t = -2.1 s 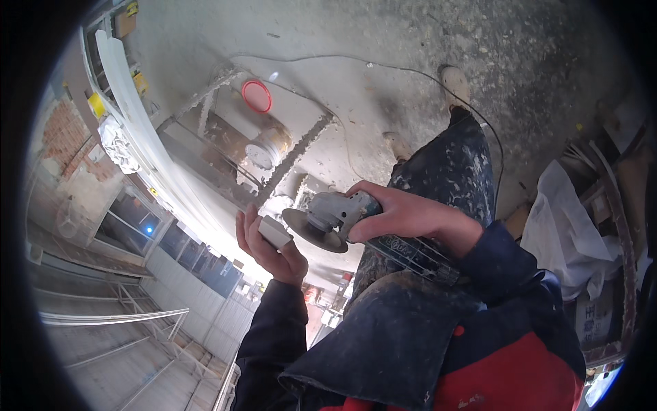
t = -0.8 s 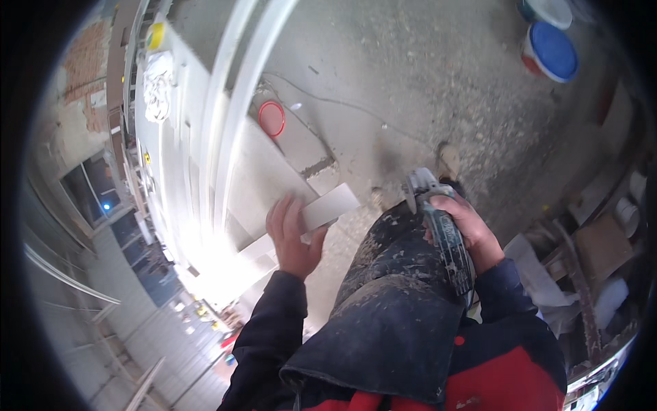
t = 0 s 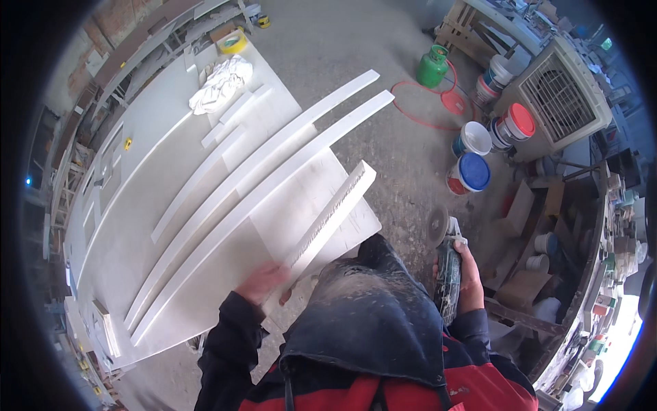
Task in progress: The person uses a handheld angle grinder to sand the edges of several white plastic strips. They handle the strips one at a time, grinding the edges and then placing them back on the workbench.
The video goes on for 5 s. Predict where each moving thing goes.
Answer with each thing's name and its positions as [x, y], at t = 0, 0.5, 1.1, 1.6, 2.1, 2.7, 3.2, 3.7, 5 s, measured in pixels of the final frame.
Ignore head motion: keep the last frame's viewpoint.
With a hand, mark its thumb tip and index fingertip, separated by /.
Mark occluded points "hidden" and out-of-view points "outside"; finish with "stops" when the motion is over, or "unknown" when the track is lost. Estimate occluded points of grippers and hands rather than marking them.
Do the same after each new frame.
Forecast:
angle grinder: [449, 265] [451, 244] [387, 235] [344, 260] [399, 208] [441, 207] [463, 210] [433, 216] [413, 227]
white strip with mitred end: [322, 228] [328, 225] [326, 237] [323, 239] [328, 235] [338, 205] [280, 209] [287, 230] [298, 235]
left hand: [289, 270]/[297, 276] [306, 273]/[305, 274] [291, 287]/[289, 287] [288, 286]/[285, 292] [285, 289]/[281, 293] [295, 283]/[292, 279] [179, 170]/[204, 164] [203, 233]/[216, 228] [196, 242]/[211, 239]
right hand: [458, 239]/[441, 251] [463, 221]/[442, 226] [383, 260]/[392, 218] [352, 280]/[349, 238] [392, 224]/[406, 190] [432, 215]/[452, 199] [460, 218]/[471, 206] [432, 233]/[444, 200] [411, 244]/[421, 213]

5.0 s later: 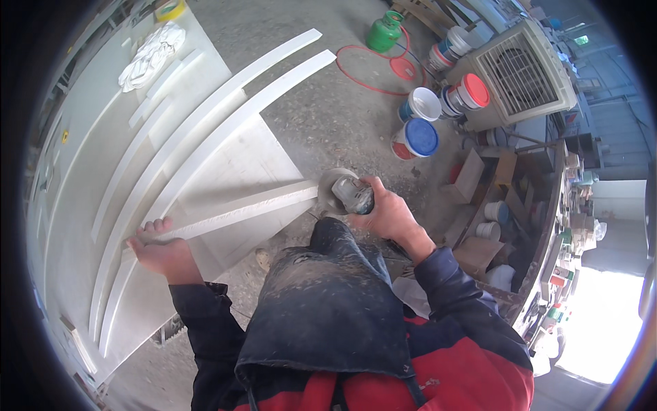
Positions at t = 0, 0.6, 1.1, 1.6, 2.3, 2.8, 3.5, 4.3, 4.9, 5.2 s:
angle grinder: [355, 197] [366, 180] [398, 162] [402, 188] [403, 228] [405, 238] [413, 242] [386, 241] [382, 219] [365, 206]
white strip with mitred end: [231, 214] [232, 210] [221, 212] [109, 206] [105, 196] [105, 192] [121, 176] [90, 190] stops
white strip with mitred end: [123, 164] [123, 164] [123, 164] [123, 164] [123, 164] [123, 164] [123, 164] [132, 159] [272, 201] [271, 205]
left hand: [128, 237]/[142, 231] [126, 234]/[139, 227] [117, 253]/[128, 247] [76, 271]/[81, 268] [91, 239]/[91, 241] [89, 232]/[92, 235] [93, 217]/[97, 233] [111, 199]/[122, 204] [251, 243]/[247, 248] [253, 247]/[248, 258]
right hand: [354, 217]/[364, 182] [360, 199]/[374, 165] [392, 172]/[408, 153] [395, 193]/[407, 179] [393, 232]/[409, 219] [401, 237]/[416, 227] [404, 246]/[421, 235] [380, 244]/[396, 231] [382, 203]/[376, 194] [360, 200]/[357, 186]

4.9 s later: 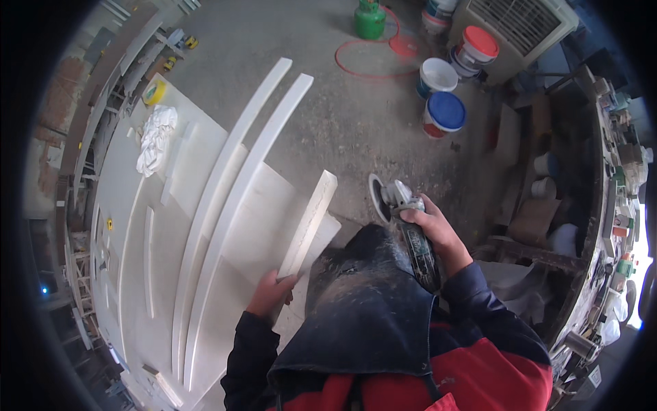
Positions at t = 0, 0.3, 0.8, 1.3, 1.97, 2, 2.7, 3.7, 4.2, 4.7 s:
angle grinder: [411, 226] [392, 216] [376, 215] [378, 220] [334, 247] [337, 242] [396, 190] [399, 212] [316, 247] [359, 222]
white strip with mitred end: [304, 234] [306, 237] [308, 239] [303, 238] [303, 252] [302, 252] [304, 242] [265, 262] [252, 275] [260, 272]
left hand: [294, 276]/[293, 280] [299, 278]/[298, 287] [302, 278]/[300, 288] [292, 287]/[287, 290] [285, 299]/[282, 298] [285, 300]/[282, 299] [286, 302]/[282, 302] [193, 294]/[204, 282] [199, 300]/[209, 286] [201, 300]/[211, 286]
right hand: [403, 212]/[401, 200] [382, 213]/[381, 197] [363, 218]/[371, 198] [376, 245]/[386, 203] [343, 270]/[337, 229] [345, 264]/[342, 223] [386, 209]/[407, 174] [397, 238]/[406, 191] [330, 269]/[319, 226] [368, 243]/[360, 199]

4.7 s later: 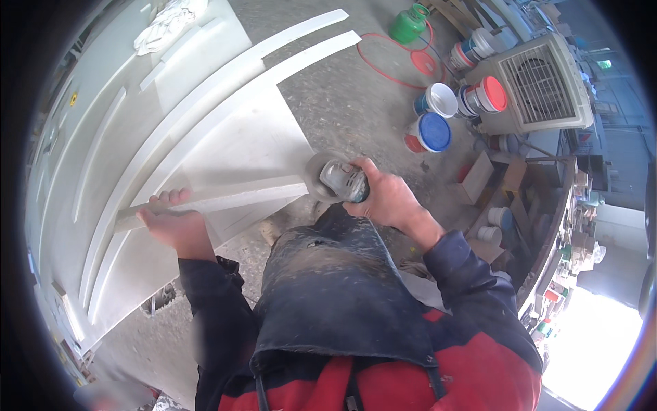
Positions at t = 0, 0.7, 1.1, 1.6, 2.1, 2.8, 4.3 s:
angle grinder: [348, 183] [383, 165] [376, 167] [367, 170] [367, 163] [364, 161] [405, 202]
white strip with mitred end: [218, 199] [242, 196] [239, 196] [237, 202] [239, 205] [241, 205] [240, 212]
left hand: [138, 211]/[156, 197] [142, 211]/[156, 203] [142, 213]/[157, 204] [146, 208]/[156, 205] [149, 215]/[157, 213] [154, 218]/[160, 216] [173, 243]/[175, 243]
right hand: [349, 207]/[356, 162] [376, 185]/[389, 150] [369, 184]/[381, 153] [360, 178]/[359, 154] [358, 166]/[356, 145] [358, 167]/[354, 145] [400, 180]/[394, 178]

